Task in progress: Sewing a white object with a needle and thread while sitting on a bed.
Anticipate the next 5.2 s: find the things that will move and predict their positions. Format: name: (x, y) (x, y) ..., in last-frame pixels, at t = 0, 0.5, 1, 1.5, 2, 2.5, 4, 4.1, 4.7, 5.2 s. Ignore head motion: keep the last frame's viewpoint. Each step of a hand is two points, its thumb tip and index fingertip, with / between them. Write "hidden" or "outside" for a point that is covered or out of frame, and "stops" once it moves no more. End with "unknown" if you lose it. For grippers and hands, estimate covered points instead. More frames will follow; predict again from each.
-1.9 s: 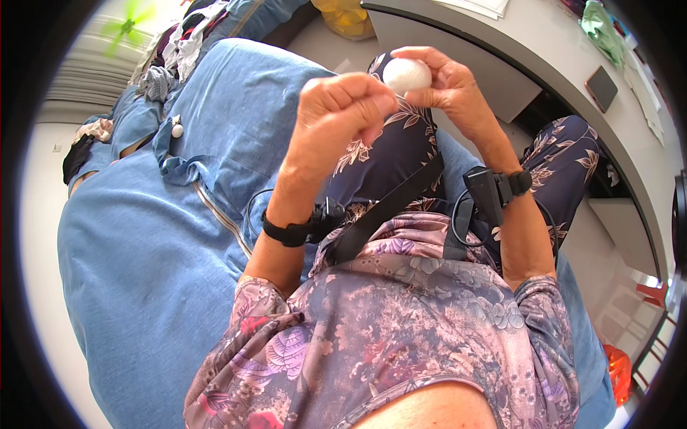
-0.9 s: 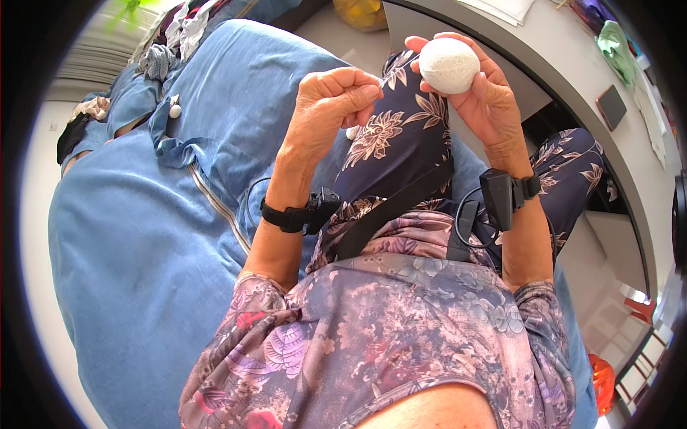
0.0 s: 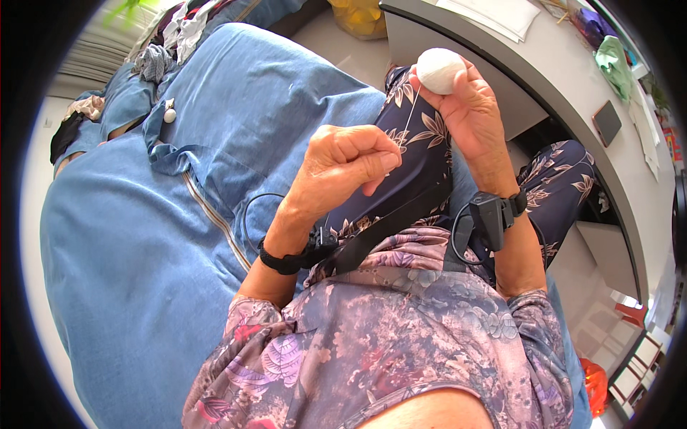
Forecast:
large white thread ball: (440, 71) (404, 118) (430, 109) (468, 68) (448, 77) (468, 70) (467, 81) (462, 85) (411, 130) (439, 108)
small oblong white thread bundle: (360, 158) (363, 163) (356, 139) (368, 167) (351, 163) (345, 166) hidden hidden hidden hidden
left hand: (396, 157)/(396, 163) (372, 71)/(378, 78) (385, 96)/(391, 101) (384, 121)/(398, 132) (371, 115)/(390, 125) (356, 135)/(379, 117) (356, 153)/(367, 163) (351, 142)/(365, 152) (339, 14)/(352, 20) (352, 78)/(360, 85)
right hand: (466, 72)/(445, 54) (405, 147)/(391, 89) (452, 122)/(420, 78) (501, 74)/(460, 53) (451, 81)/(453, 57) (465, 78)/(471, 51) (453, 92)/(468, 62) (449, 97)/(462, 65) (416, 164)/(393, 92) (452, 142)/(430, 74)

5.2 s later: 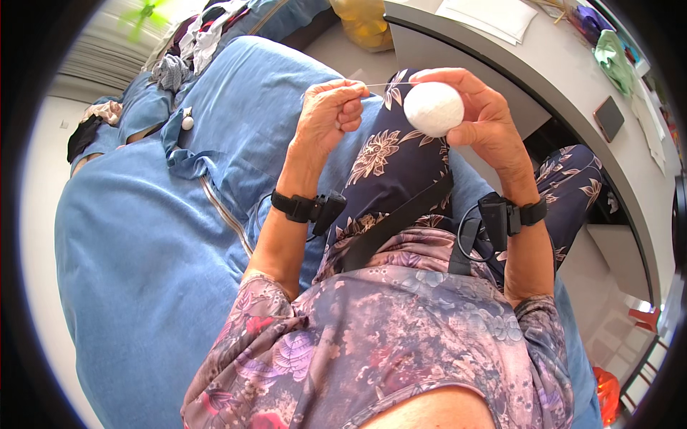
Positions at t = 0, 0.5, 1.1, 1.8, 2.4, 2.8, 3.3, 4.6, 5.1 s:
large white thread ball: (434, 108) (451, 89) (477, 75) (489, 72) (488, 73) (468, 84) (466, 67) (439, 80) (466, 69)
small oblong white thread bundle: hidden (341, 133) (336, 140) (319, 144) (325, 156) stops
left hand: (358, 86)/(365, 92) (333, 125)/(360, 106) (340, 137)/(345, 113) (322, 140)/(330, 127) (325, 152)/(335, 137) (373, 112)/(370, 85) (404, 138)/(411, 141) (406, 125)/(408, 136) (421, 164)/(418, 174)
right hand: (447, 140)/(425, 78) (468, 114)/(443, 60) (500, 93)/(467, 51) (515, 88)/(479, 51) (513, 91)/(476, 49) (499, 107)/(453, 53) (493, 79)/(465, 49) (464, 86)/(438, 60) (487, 73)/(465, 61)

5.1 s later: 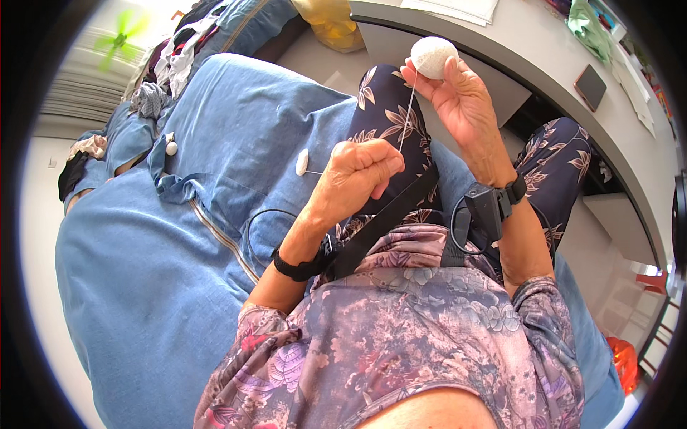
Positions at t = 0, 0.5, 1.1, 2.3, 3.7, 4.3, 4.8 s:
large white thread ball: (434, 58) (395, 92) (398, 88) (383, 123) (386, 119) (414, 70) (420, 70)
left hand: (398, 161)/(397, 171) (371, 83)/(373, 93) (372, 107)/(376, 118) (361, 83)/(364, 91) (363, 89)/(367, 96) (381, 125)/(384, 135) (397, 147)/(395, 157)
right hand: (455, 58)/(432, 50) (395, 112)/(390, 71) (420, 99)/(392, 66) (394, 149)/(368, 91) (397, 142)/(371, 87) (441, 69)/(403, 57) (440, 64)/(415, 59)

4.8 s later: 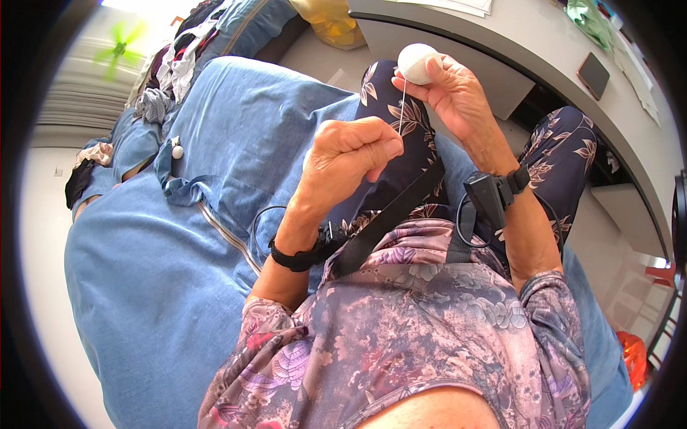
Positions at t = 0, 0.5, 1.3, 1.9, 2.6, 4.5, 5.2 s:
large white thread ball: (419, 63) (385, 107) (428, 53) (414, 71) (399, 105) (431, 89) (408, 80)
left hand: (398, 142)/(396, 152) (357, 68)/(361, 78) (370, 114)/(379, 119) (390, 121)/(392, 129) (372, 100)/(376, 110) (387, 79)/(392, 88) (399, 117)/(403, 125)
right hand: (438, 57)/(414, 53) (389, 126)/(372, 82) (458, 53)/(417, 39) (415, 80)/(411, 54) (420, 121)/(382, 87) (461, 97)/(405, 68) (419, 75)/(402, 66)

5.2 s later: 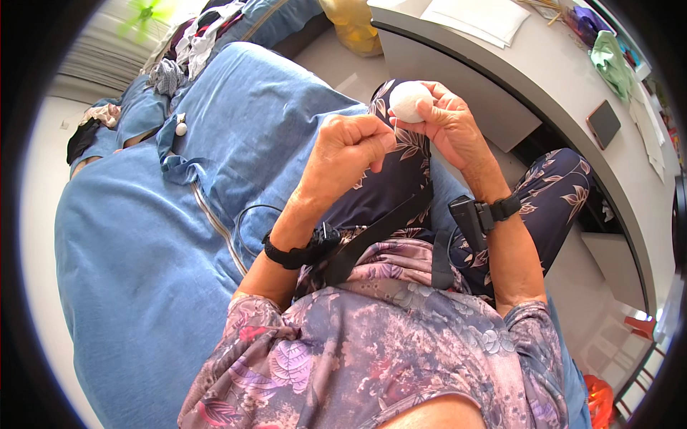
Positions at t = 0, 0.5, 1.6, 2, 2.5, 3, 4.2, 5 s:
large white thread ball: (410, 102) (391, 128) (380, 153) (384, 148) (390, 135) (392, 131) (408, 112) (433, 92)
small oblong white thread bundle: hidden hidden (343, 141) (341, 146) (332, 134) (329, 129) (320, 128) (311, 145)
left hand: (392, 138)/(395, 146) (365, 108)/(369, 119) (340, 112)/(341, 107) (353, 131)/(353, 137) (344, 130)/(345, 137) (340, 129)/(343, 129) (327, 125)/(320, 133) (313, 127)/(318, 133)
right hand: (421, 99)/(408, 86) (386, 151)/(376, 109) (389, 173)/(371, 133) (391, 164)/(376, 125) (398, 146)/(385, 111) (402, 139)/(388, 105) (426, 112)/(404, 88) (455, 92)/(427, 76)

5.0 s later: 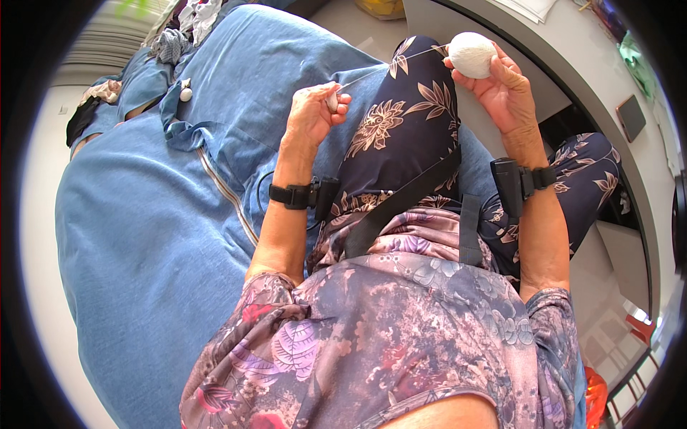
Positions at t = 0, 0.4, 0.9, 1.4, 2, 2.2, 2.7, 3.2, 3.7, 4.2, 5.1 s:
large white thread ball: (472, 55) (485, 49) (510, 43) (520, 42) (517, 47) (525, 45) (490, 43) (461, 57) (430, 94) (441, 76) (449, 65)
small oblong white thread bundle: (333, 102) (323, 110) (317, 111) (315, 109) (313, 106) (313, 106) (313, 106) (313, 106) (313, 106) (313, 106) hidden
left hand: (333, 84)/(339, 91) (325, 92)/(330, 95) (320, 95)/(323, 98) (317, 98)/(317, 104) (437, 78)/(433, 48) (442, 82)/(445, 86) (441, 104)/(434, 110) (437, 75)/(438, 89) (395, 15)/(402, 28) (409, 63)/(412, 75) (410, 50)/(417, 60)
right hand: (497, 57)/(464, 38) (510, 53)/(477, 34) (537, 51)/(505, 31) (544, 48)/(514, 28) (548, 59)/(506, 26) (558, 57)/(511, 26) (517, 48)/(494, 25) (454, 73)/(462, 39) (433, 124)/(420, 59) (454, 97)/(435, 47) (445, 80)/(443, 41)

